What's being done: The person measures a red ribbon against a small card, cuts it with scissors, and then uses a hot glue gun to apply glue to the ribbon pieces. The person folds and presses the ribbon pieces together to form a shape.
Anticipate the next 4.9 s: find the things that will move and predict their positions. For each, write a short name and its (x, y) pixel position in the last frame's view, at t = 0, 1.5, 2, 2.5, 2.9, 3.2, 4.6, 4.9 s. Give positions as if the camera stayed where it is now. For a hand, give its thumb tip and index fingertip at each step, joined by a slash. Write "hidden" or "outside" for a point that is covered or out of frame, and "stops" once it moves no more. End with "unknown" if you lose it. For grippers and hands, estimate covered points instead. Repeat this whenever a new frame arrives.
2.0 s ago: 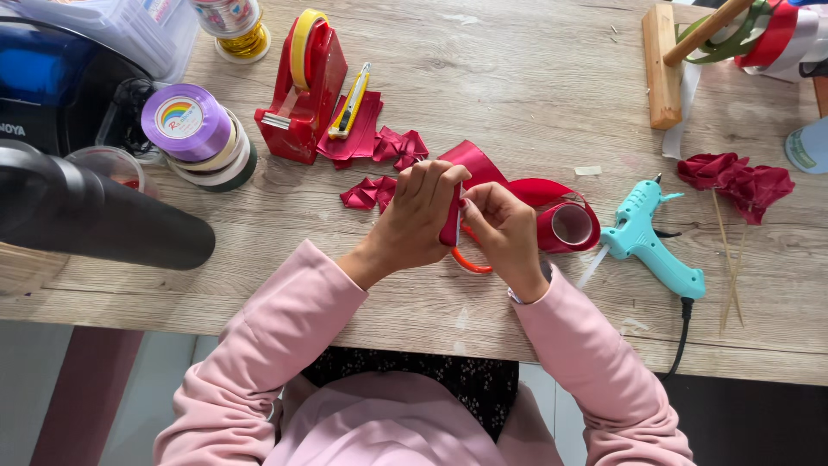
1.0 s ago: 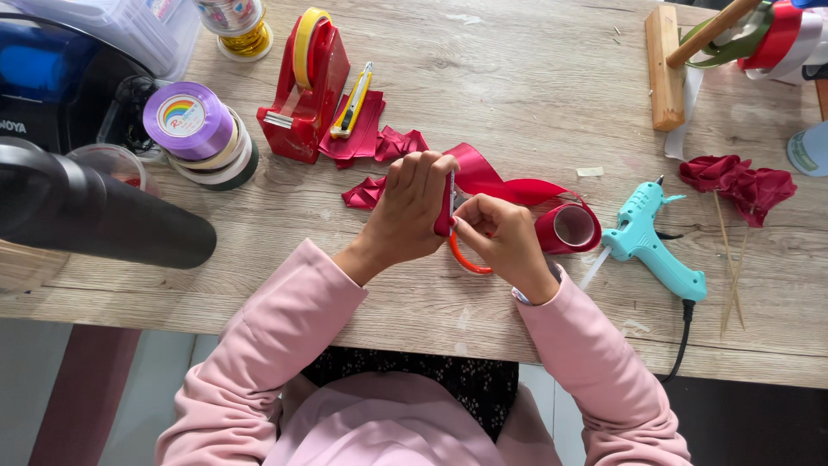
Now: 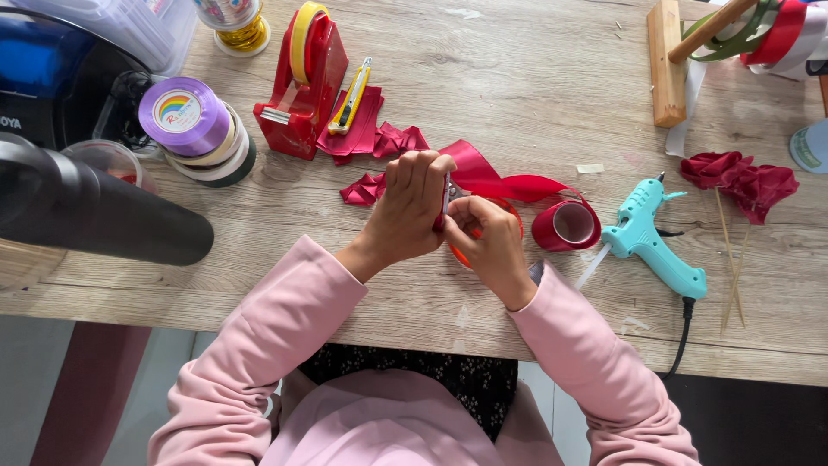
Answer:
folded red ribbon: (442, 207) (432, 184) (440, 241) (451, 216) (446, 220) stops
small white card: (446, 195) (437, 173) (448, 190) (460, 209) (469, 223) (466, 223) (462, 214) (466, 215)
left hand: (448, 211)/(451, 168) (447, 186)/(429, 149) (451, 209)/(460, 202) (464, 190)/(464, 174) (455, 183)/(457, 185) (457, 186)/(459, 185) (445, 175)/(446, 167) (449, 177)/(450, 167)
right hand: (447, 219)/(447, 215) (451, 210)/(453, 201) (454, 226)/(448, 212) (464, 197)/(469, 196) (461, 197)/(466, 192) (469, 194)/(467, 194) (457, 201)/(457, 196) (464, 201)/(462, 194)

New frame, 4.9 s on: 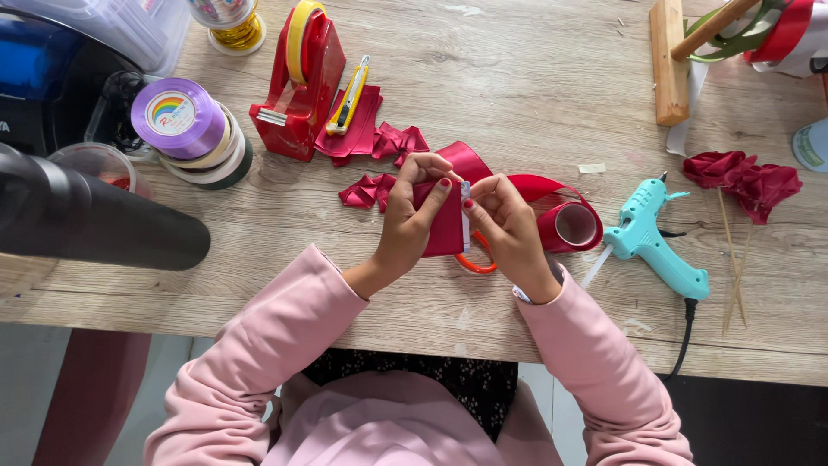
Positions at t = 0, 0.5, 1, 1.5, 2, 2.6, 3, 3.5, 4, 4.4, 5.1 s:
folded red ribbon: (442, 221) (427, 205) (443, 225) (444, 226) (447, 230) (446, 228) (444, 226) (425, 202) (426, 204) (426, 206) (432, 202)
small white card: (466, 216) (449, 192) (463, 225) (465, 226) (471, 228) (471, 226) (469, 223) (449, 191) stops
left hand: (449, 179)/(450, 168) (425, 160)/(425, 151) (455, 189)/(457, 176) (455, 191)/(455, 177) (449, 190)/(447, 181) (447, 188)/(443, 179) (442, 183)/(439, 175) (414, 156)/(410, 152) (415, 156)/(411, 150) (417, 158)/(411, 152) (427, 161)/(424, 155)
right hand: (464, 203)/(462, 195) (451, 220)/(449, 210) (468, 197)/(469, 197) (466, 194)/(466, 195) (474, 192)/(464, 192) (473, 195)/(463, 191) (459, 201)/(456, 194) (438, 221)/(441, 216) (437, 224)/(445, 219) (437, 226)/(447, 221) (440, 230)/(449, 225)

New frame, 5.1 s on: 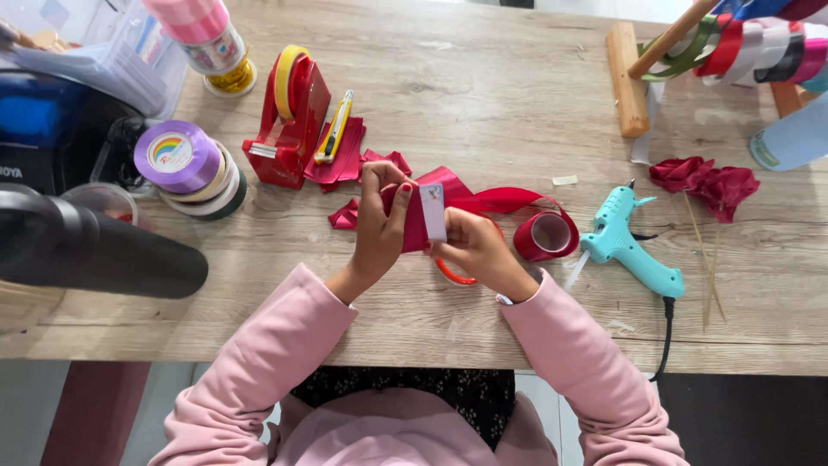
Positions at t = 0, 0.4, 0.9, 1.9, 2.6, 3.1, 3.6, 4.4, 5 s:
folded red ribbon: (411, 220) (412, 226) (414, 228) (419, 237) (422, 240) (424, 239) (429, 238) (423, 235) (420, 227)
small white card: (433, 214) (435, 221) (439, 226) (442, 235) (447, 236) (449, 237) (452, 235) (447, 231) (445, 219)
left hand: (404, 184)/(402, 178) (410, 187)/(407, 180) (424, 199)/(423, 192) (426, 204)/(425, 197) (427, 205)/(429, 198) (431, 206)/(433, 199) (435, 208)/(439, 203) (426, 203)/(430, 200) (416, 195)/(417, 190)
right hand: (423, 246)/(431, 241) (419, 256)/(434, 251) (425, 256)/(425, 242) (428, 266)/(444, 269) (427, 272)/(434, 273) (429, 272)/(433, 267) (431, 272)/(435, 272) (423, 265)/(429, 260) (434, 251)/(441, 249)

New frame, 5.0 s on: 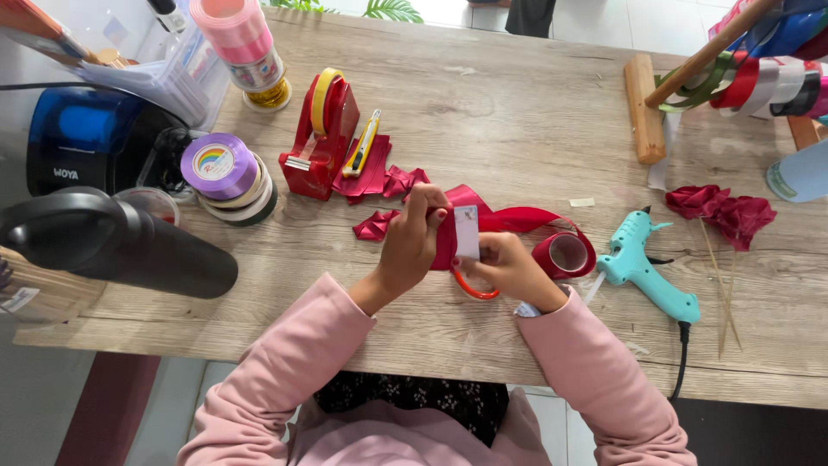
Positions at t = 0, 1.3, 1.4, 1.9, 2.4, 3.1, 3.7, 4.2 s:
folded red ribbon: (444, 239) (454, 254) (454, 255) (443, 238) (429, 230) (431, 231) (447, 226) (435, 220)
small white card: (467, 233) (484, 249) (485, 249) (493, 206) (482, 205) stops
left hand: (442, 209)/(443, 204) (452, 222)/(445, 215) (449, 221)/(441, 216) (429, 203)/(418, 201) (403, 193)/(393, 193) (427, 197)/(407, 196) (449, 214)/(462, 191) (430, 199)/(443, 194)
right hand: (454, 263)/(461, 262) (471, 224)/(467, 220) (480, 220)/(472, 218) (505, 202)/(514, 163) (442, 255)/(455, 238) (435, 256)/(446, 249) (449, 241)/(460, 241) (445, 244)/(457, 243)

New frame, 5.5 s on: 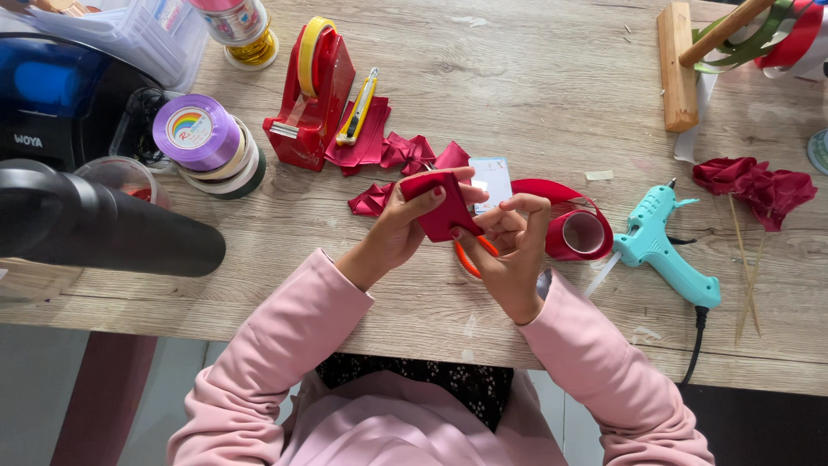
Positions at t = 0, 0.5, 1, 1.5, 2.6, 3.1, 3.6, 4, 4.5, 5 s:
folded red ribbon: (441, 205) (443, 203) (449, 201) (448, 207) (416, 176) (416, 179) (393, 175) (395, 181) (407, 192) (411, 197)
orange-handled scissors: (474, 242) (474, 242) (474, 242) (474, 242) (465, 235) (459, 243) (523, 237) (484, 258) (494, 257) (493, 256)
left hand: (443, 189)/(467, 168) (450, 189)/(478, 173) (469, 187)/(477, 188) (446, 175)/(481, 181) (425, 157)/(441, 168) (425, 161)/(442, 173) (402, 163)/(425, 172) (409, 178)/(428, 185) (421, 188)/(438, 198) (421, 197)/(439, 206)
right hand: (457, 231)/(506, 206) (457, 225)/(505, 198) (440, 232)/(486, 191) (438, 236)/(483, 195) (486, 243)/(487, 238) (456, 260)/(484, 245) (589, 258)/(503, 230) (586, 281)/(507, 267) (563, 290)/(528, 297) (559, 276)/(531, 293)

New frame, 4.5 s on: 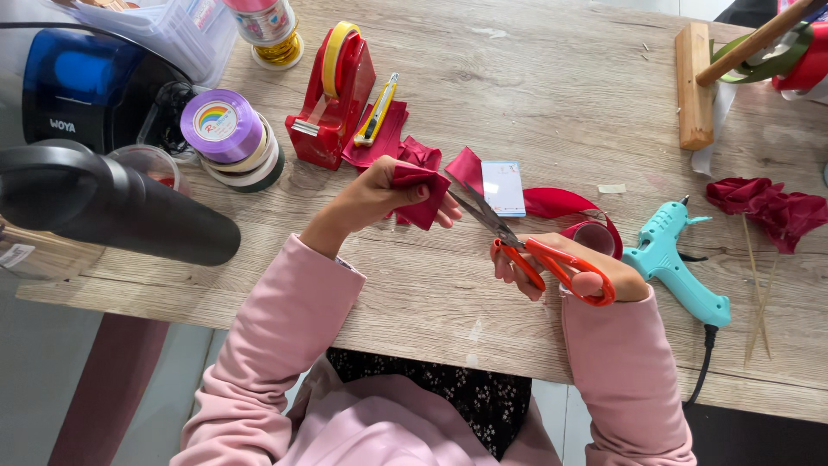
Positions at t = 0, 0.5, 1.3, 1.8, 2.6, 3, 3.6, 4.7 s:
folded red ribbon: (422, 195) (426, 200) (420, 200) (426, 206) (441, 232) (441, 232) (439, 237) (437, 242)
orange-handled scissors: (520, 247) (524, 249) (520, 254) (524, 255) (514, 257) (515, 258) (516, 266) (488, 264)
left hand: (436, 192)/(452, 203) (436, 202)/(452, 212) (410, 182)/(468, 174) (422, 192)/(470, 186) (457, 235)/(464, 251) (459, 237)/(461, 249) (455, 241)/(453, 255) (455, 247)/(444, 258)
right hand: (575, 296)/(538, 304) (571, 283)/(541, 300) (598, 305)/(515, 298) (625, 280)/(503, 290) (613, 295)/(502, 290) (613, 300)/(511, 291) (580, 314)/(530, 300) (532, 282)/(479, 295)

